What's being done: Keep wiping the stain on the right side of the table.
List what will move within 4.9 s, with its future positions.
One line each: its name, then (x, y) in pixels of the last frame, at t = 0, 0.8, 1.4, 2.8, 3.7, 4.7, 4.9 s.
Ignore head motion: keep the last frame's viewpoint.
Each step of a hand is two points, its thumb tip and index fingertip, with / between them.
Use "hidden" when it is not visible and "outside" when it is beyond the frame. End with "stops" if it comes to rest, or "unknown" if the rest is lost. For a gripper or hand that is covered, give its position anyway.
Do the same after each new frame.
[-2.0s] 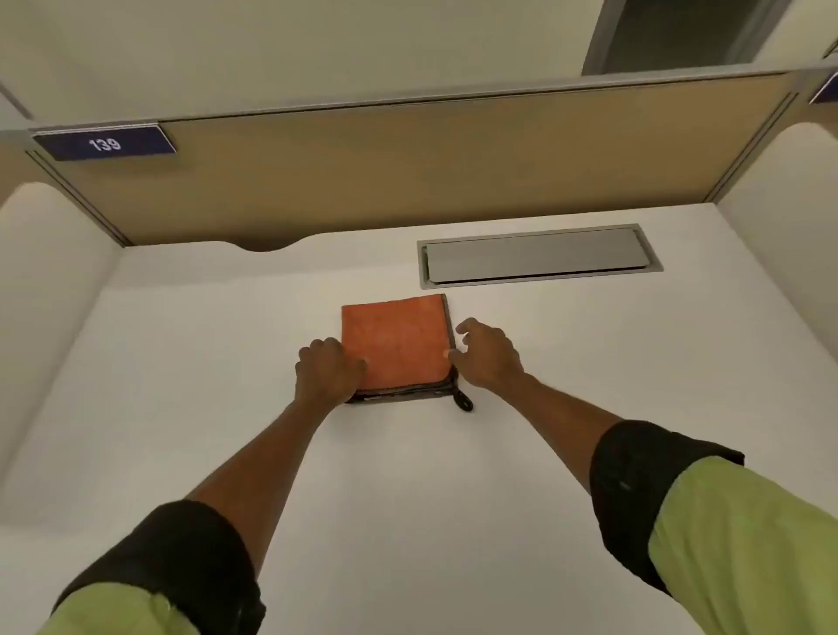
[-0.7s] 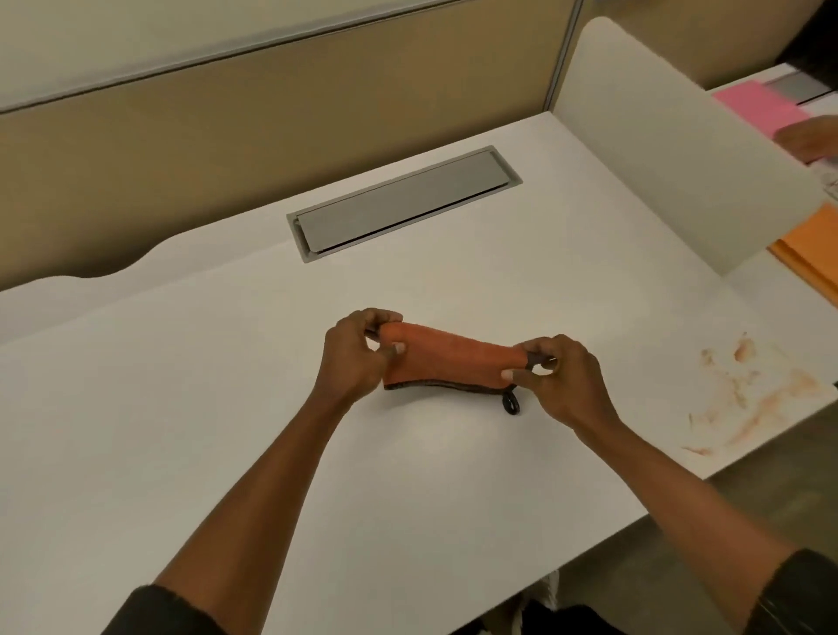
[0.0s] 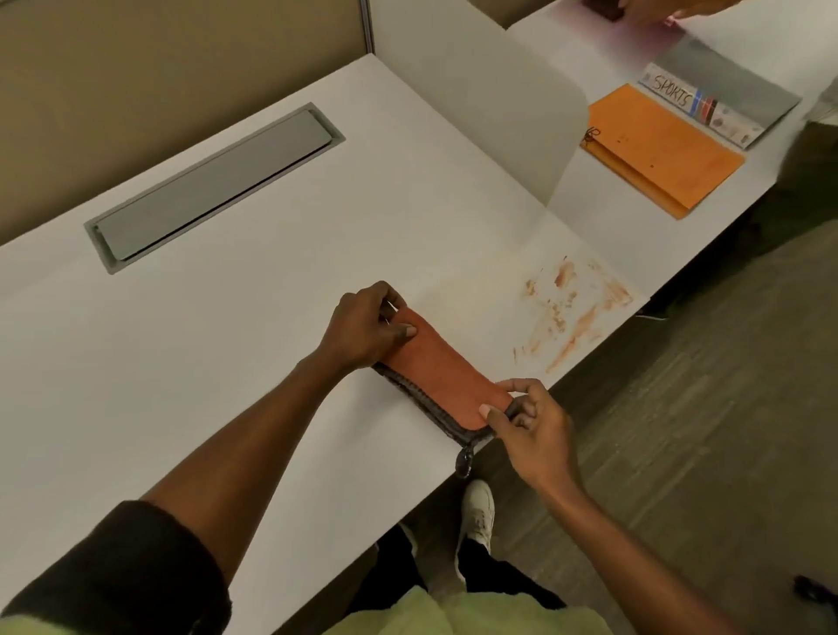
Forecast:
orange rag with black trim: (443, 376) (466, 380) (474, 385) (483, 371) (509, 354) (510, 361) (507, 370)
left hand: (414, 327)/(401, 307) (403, 344)/(395, 314) (395, 345)/(393, 312) (394, 344)/(394, 312) (396, 346)/(394, 312) (398, 346)/(394, 313) (424, 341)/(420, 308)
right hand: (482, 411)/(500, 387) (435, 398)/(434, 343) (461, 392)/(452, 336) (464, 377)/(472, 320) (491, 357)/(495, 304) (491, 364)/(492, 311) (489, 377)/(486, 321)

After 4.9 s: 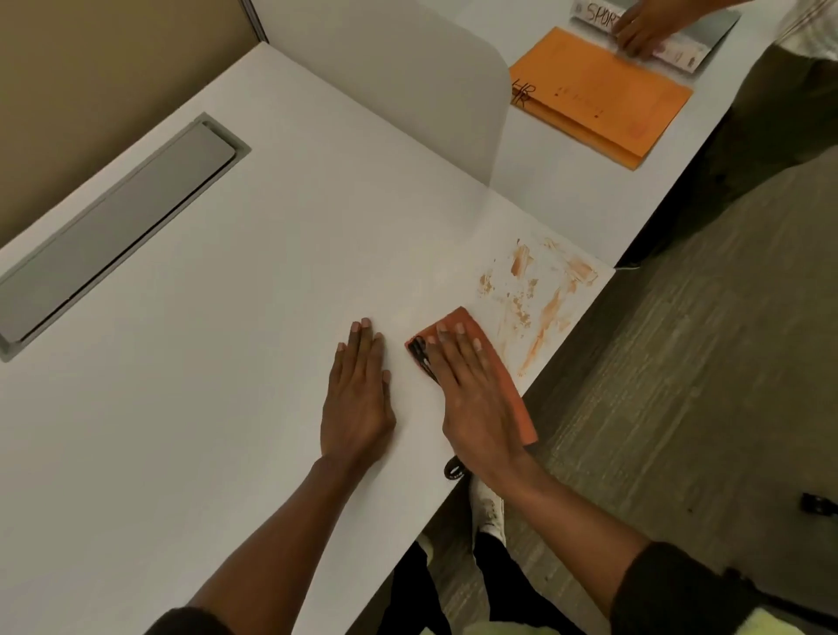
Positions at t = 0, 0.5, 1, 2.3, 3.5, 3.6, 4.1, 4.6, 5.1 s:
orange rag with black trim: (474, 385) (482, 371) (479, 352) (501, 367) (471, 271) (486, 298) (495, 305) (495, 292) (505, 274)
left hand: (378, 370)/(367, 332) (391, 349)/(374, 313) stops
right hand: (456, 395)/(440, 336) (468, 383)/(447, 327) (466, 366)/(443, 309) (493, 375)/(460, 330) (456, 273)/(453, 225) (462, 293)/(473, 243) (473, 302)/(486, 250) (469, 277)/(488, 238) (478, 258)/(499, 227)

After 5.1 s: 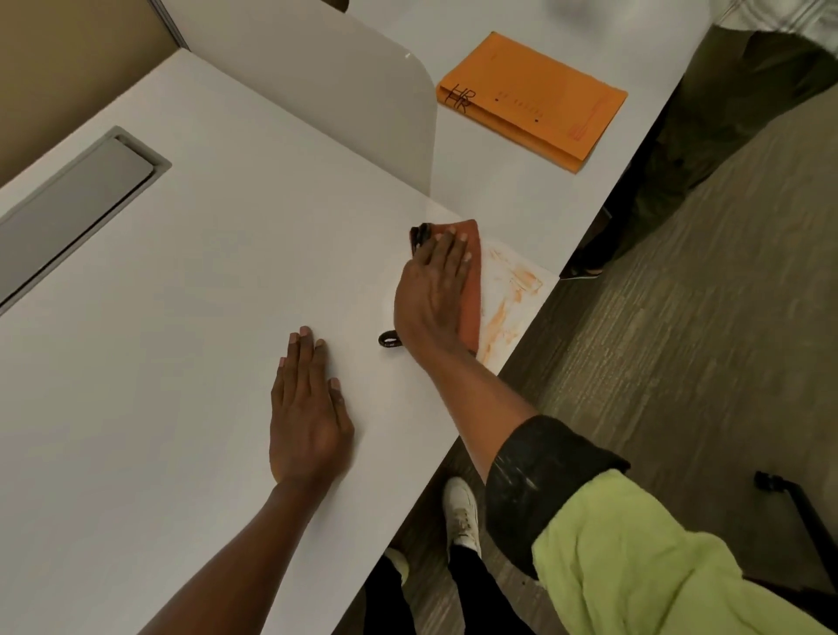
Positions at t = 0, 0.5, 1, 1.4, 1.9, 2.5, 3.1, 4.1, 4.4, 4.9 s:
orange rag with black trim: (448, 288) (476, 288) (497, 310) (514, 327) (525, 331) (470, 371) (482, 332) (473, 322) (453, 406) (460, 409)
right hand: (419, 273)/(439, 239) (450, 277)/(468, 239) (471, 298)/(484, 255) (493, 321)/(503, 272) (516, 346)/(512, 285) (444, 374)/(432, 327) (452, 327)/(458, 281) (440, 317)/(457, 274) (417, 407)/(420, 357) (432, 412)/(424, 364)

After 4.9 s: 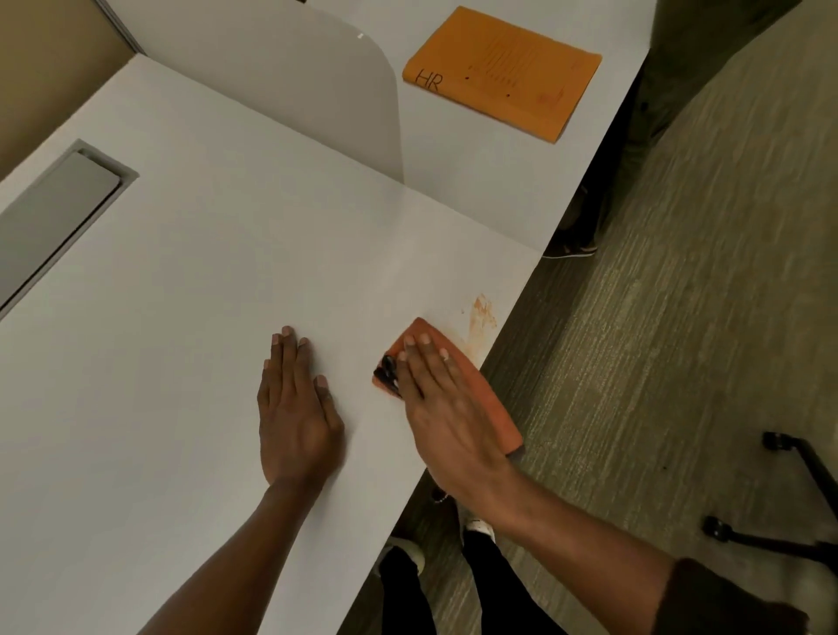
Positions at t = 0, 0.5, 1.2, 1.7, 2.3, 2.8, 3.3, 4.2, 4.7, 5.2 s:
orange rag with black trim: (449, 395) (460, 411) (445, 367) (444, 372) (453, 387) (474, 394) (478, 392) (501, 317) (512, 321) (516, 343)
right hand: (420, 401)/(409, 353) (432, 420)/(415, 367) (424, 379)/(403, 332) (431, 384)/(401, 339) (431, 391)/(421, 340) (442, 387)/(448, 338) (438, 389)/(449, 340) (475, 306)/(464, 266) (507, 331)/(482, 288) (516, 363)/(491, 311)

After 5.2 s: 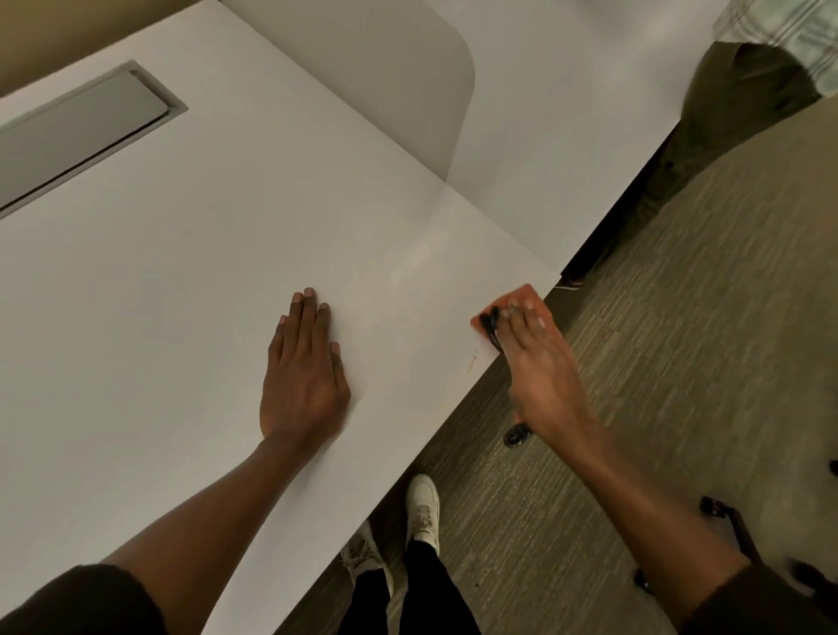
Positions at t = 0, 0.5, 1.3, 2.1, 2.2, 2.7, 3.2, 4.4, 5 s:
orange rag with black trim: (529, 350) (538, 284) (527, 280) (486, 383) (508, 330) (505, 353) (529, 356) (470, 404) (472, 424)
right hand: (526, 368)/(510, 315) (532, 300)/(518, 257) (524, 290)/(497, 247) (491, 397)/(450, 355) (519, 346)/(489, 295) (499, 359)/(470, 319) (513, 373)/(502, 315) (469, 419)/(433, 370) (476, 442)/(438, 398)

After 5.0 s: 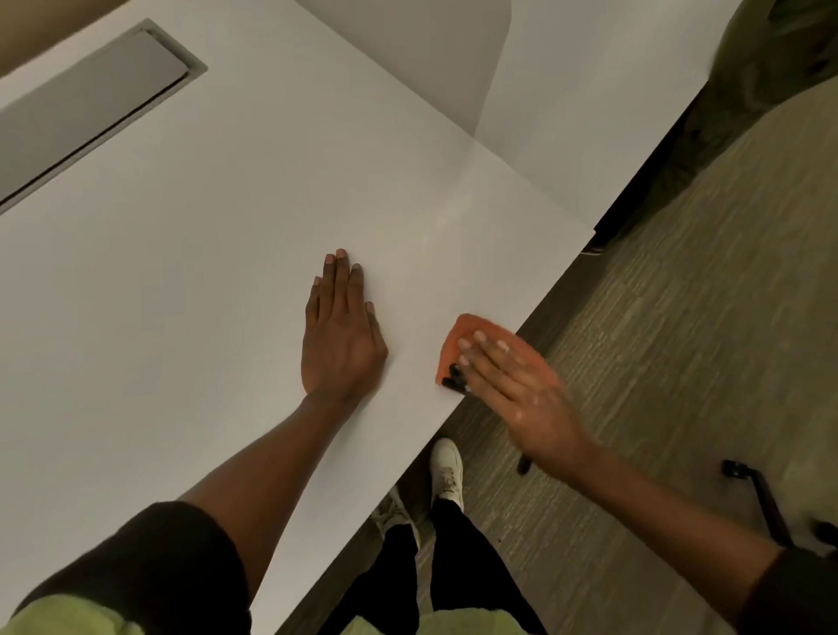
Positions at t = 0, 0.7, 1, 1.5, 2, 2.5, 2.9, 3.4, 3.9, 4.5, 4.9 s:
orange rag with black trim: (508, 378) (532, 329) (496, 352) (560, 243) (534, 234) (494, 291) (501, 216) (513, 243) (465, 251) (543, 318) (565, 277)
right hand: (512, 396)/(473, 355) (541, 350)/(506, 307) (493, 378)/(455, 342) (541, 265)/(523, 210) (531, 246)/(500, 192) (494, 293)/(451, 266) (486, 225)/(459, 185) (495, 236)/(469, 215) (450, 251)/(422, 209) (539, 313)/(521, 274) (555, 287)/(553, 233)

